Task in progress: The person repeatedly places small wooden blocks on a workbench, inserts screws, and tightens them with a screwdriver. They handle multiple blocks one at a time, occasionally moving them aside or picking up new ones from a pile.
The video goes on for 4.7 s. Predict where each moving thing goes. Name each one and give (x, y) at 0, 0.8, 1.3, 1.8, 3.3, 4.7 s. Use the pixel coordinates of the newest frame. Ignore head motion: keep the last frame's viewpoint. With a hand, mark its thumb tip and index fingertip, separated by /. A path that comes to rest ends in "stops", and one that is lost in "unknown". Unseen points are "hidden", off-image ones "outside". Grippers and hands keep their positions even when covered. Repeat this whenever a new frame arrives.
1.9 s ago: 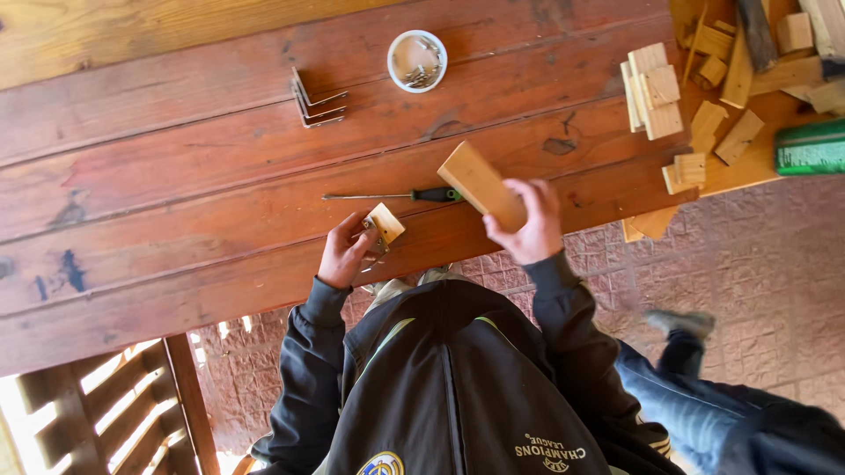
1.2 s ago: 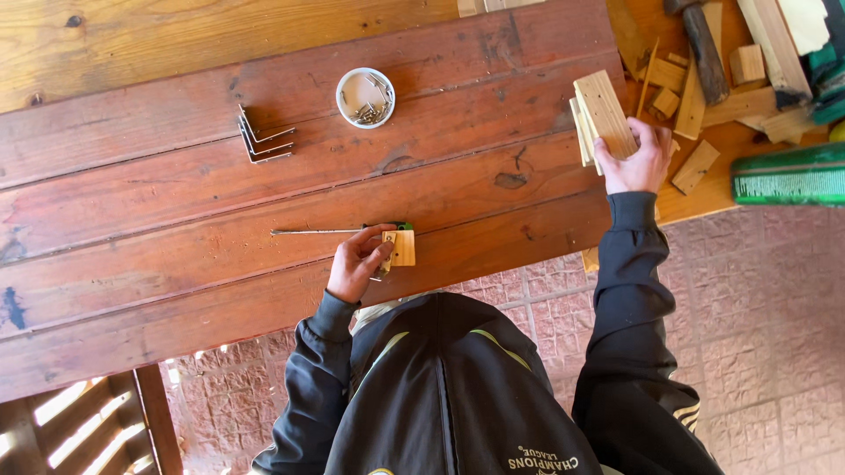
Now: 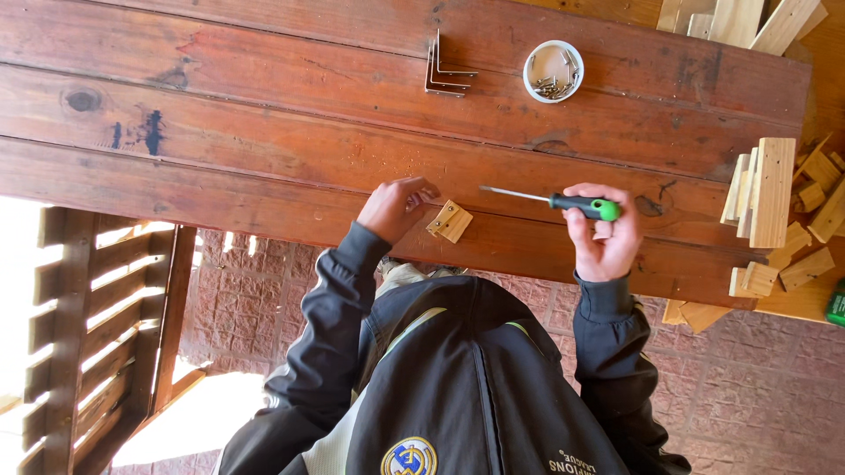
green and black screwdriver: (552, 201) (494, 207) (461, 196) (451, 206) (469, 200) (492, 207)
left hand: (427, 207)/(434, 195) (449, 218)/(445, 210) stops
right hand: (569, 209)/(582, 195) (514, 210)/(532, 192) (460, 194)/(482, 180) (463, 207)/(468, 194) (505, 207)/(497, 160) (515, 201)/(515, 161)

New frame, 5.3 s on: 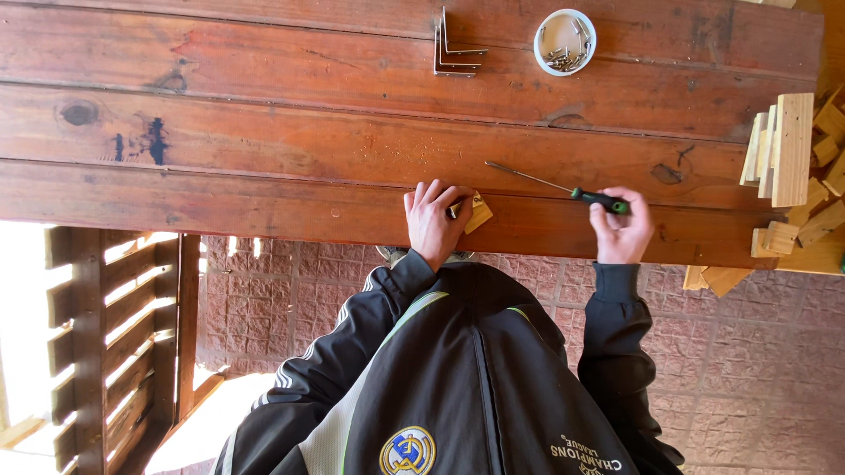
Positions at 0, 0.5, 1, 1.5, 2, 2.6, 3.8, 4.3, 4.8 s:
small square wooden block: (475, 212) (475, 212) (473, 215) (477, 212) (488, 205) stops
metal L-bracket: (457, 207) (459, 205) (459, 207) (464, 203) (478, 195) (481, 191) (477, 192) stops
green and black screwdriver: (572, 193) (553, 188) (553, 188) (553, 188) (553, 188) (553, 188) (554, 191) (570, 192) (544, 189)
small metal screw: hidden (473, 200) (477, 200) (483, 196) (496, 192) (545, 109) hidden hidden hidden
left hand: (470, 201)/(471, 196) (474, 210)/(467, 187) (475, 209)/(470, 165) (481, 204)/(482, 158) (496, 200)/(499, 153) (496, 197)/(500, 158) (476, 203)/(474, 191) stops
right hand: (595, 205)/(608, 195) (503, 206)/(503, 194) (477, 201)/(479, 196) (481, 201)/(488, 203) (500, 195)/(499, 189) (549, 116)/(549, 111) (571, 207)/(577, 188) (597, 192)/(612, 179) (561, 187)/(574, 175)

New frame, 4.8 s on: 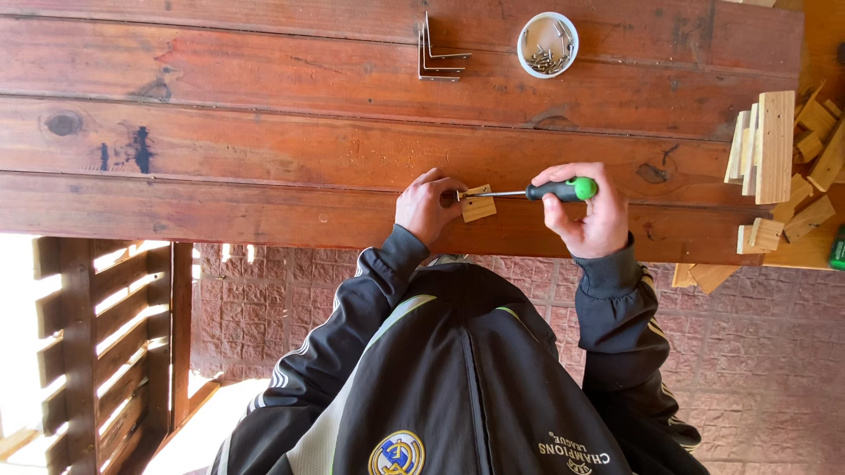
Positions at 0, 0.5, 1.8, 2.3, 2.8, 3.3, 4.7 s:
green and black screwdriver: (528, 193) (476, 188) (488, 192) (506, 179) (523, 183) (496, 177) (500, 176)
right hand: (544, 190)/(556, 179) (465, 192)/(471, 159) (462, 192)/(494, 179) (512, 174)/(540, 146) (532, 163)/(557, 156) (482, 172)/(491, 137) (493, 172)/(507, 125)

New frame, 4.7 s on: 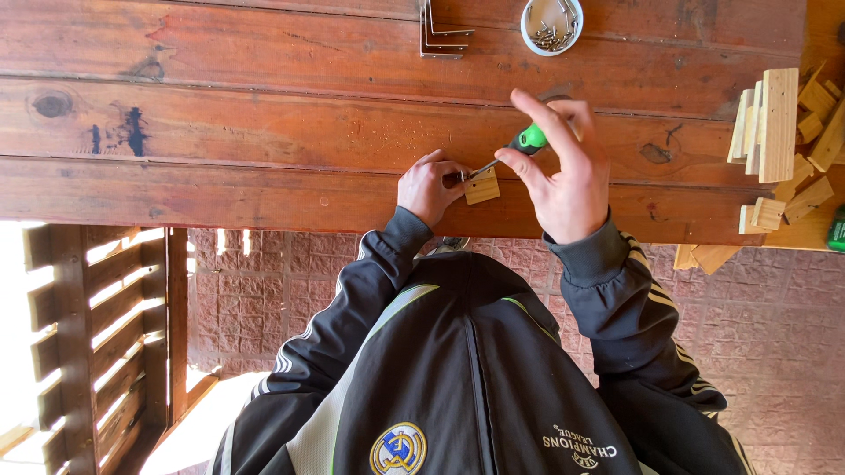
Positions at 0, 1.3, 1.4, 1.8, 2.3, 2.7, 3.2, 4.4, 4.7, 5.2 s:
metal L-bracket: (463, 177) (464, 176) (463, 175) (464, 177) (464, 180) (468, 184) (469, 179) (458, 180) (444, 177) (415, 95)
green and black screwdriver: (510, 150) (528, 158) (536, 162) (569, 167) (601, 165) (570, 171) (549, 140) stops
small metal screw: hidden (468, 177) (467, 178) (469, 180) (476, 176) (482, 173) (490, 169) hidden hidden hidden
left hand: (469, 185)/(465, 174) (467, 186)/(465, 173) (465, 187)/(465, 174) (467, 187)/(467, 176) (472, 187)/(470, 179) (487, 183)/(490, 178) (490, 172)/(492, 164) (463, 190)/(457, 179) (452, 178)/(443, 170) (415, 107)/(411, 80)
right hand: (502, 146)/(518, 96) (523, 151)/(529, 121) (541, 162)/(538, 120) (577, 177)/(574, 141) (599, 186)/(622, 179) (540, 193)/(551, 177) (491, 174)/(495, 163) (488, 187)/(484, 171) (473, 180)/(471, 179) (442, 101)/(437, 99)

